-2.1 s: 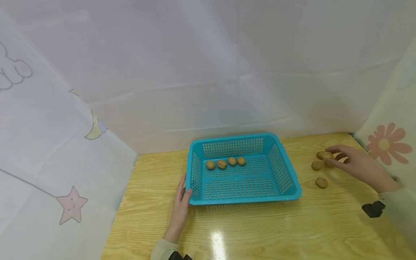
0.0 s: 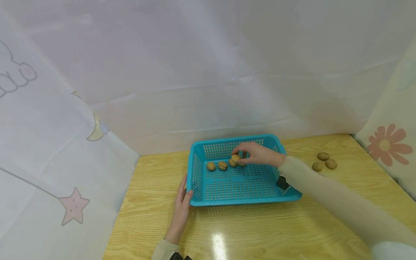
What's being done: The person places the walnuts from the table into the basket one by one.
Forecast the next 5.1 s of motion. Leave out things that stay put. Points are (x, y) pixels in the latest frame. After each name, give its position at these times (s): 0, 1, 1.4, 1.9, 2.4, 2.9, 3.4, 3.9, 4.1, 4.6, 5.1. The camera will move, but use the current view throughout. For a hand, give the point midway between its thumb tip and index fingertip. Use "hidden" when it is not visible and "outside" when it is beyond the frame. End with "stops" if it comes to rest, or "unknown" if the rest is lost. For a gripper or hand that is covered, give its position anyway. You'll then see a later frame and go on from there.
brown walnut: (235, 157) (230, 176) stops
brown walnut: (322, 184) (322, 184) (322, 184) (322, 184) (322, 184) (322, 184) (322, 184) (322, 183) (322, 183) (318, 177) (311, 170)
right hand: (239, 160) (231, 174) (235, 166) (251, 160) (285, 162) (310, 169) (324, 179) (327, 185) (326, 184) (323, 176) (315, 170)

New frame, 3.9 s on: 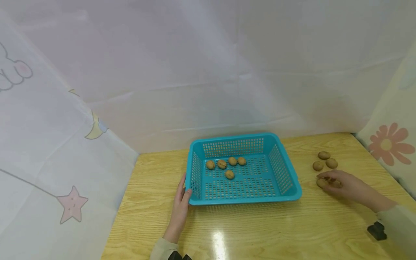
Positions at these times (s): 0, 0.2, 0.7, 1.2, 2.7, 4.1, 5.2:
brown walnut: (322, 183) (322, 183) (318, 176) (311, 170) (242, 155) (239, 173) (239, 173)
right hand: (327, 184) (327, 184) (323, 176) (316, 170) (244, 157) (239, 161) (283, 149)

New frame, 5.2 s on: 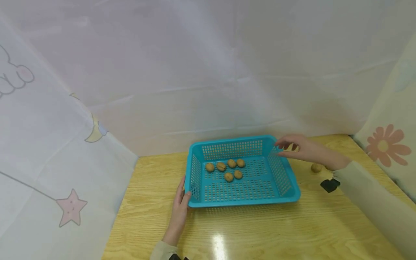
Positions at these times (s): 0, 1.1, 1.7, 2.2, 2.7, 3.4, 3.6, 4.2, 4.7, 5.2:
brown walnut: (330, 165) (330, 165) (330, 165) (328, 165) (322, 164) (303, 158) (292, 156) (254, 154) (231, 162) (218, 176)
right hand: (282, 151) (332, 159) (334, 164) (333, 164) (329, 164) (309, 158) (297, 156) (257, 156) (234, 163) (220, 177)

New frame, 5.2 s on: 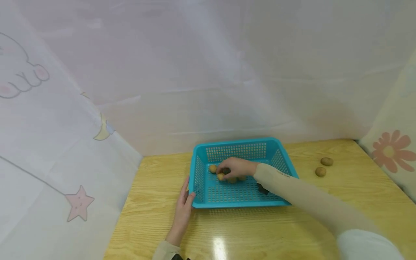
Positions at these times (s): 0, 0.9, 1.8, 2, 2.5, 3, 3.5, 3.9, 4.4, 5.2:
brown walnut: (320, 171) (320, 171) (320, 171) (320, 171) (320, 171) (320, 171) (319, 172) (315, 165) (303, 157) (263, 147)
right hand: (223, 178) (230, 167) (279, 155) (292, 155) (319, 162) (325, 171) (324, 173) (321, 166) (310, 158) (267, 150)

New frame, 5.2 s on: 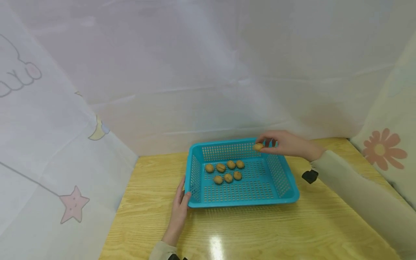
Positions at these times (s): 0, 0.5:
brown walnut: (259, 147) (235, 154)
right hand: (263, 149) (239, 156)

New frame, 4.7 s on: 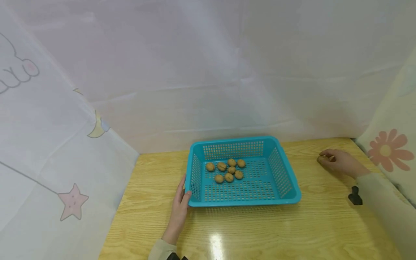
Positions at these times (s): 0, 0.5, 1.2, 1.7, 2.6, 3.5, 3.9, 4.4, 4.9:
darker brown walnut: (323, 159) (322, 160) (311, 154) (296, 149) (256, 146) (240, 162) (240, 167) stops
right hand: (325, 159) (325, 160) (315, 156) (300, 151) (259, 148) (241, 162) (243, 169) (244, 167) (258, 160)

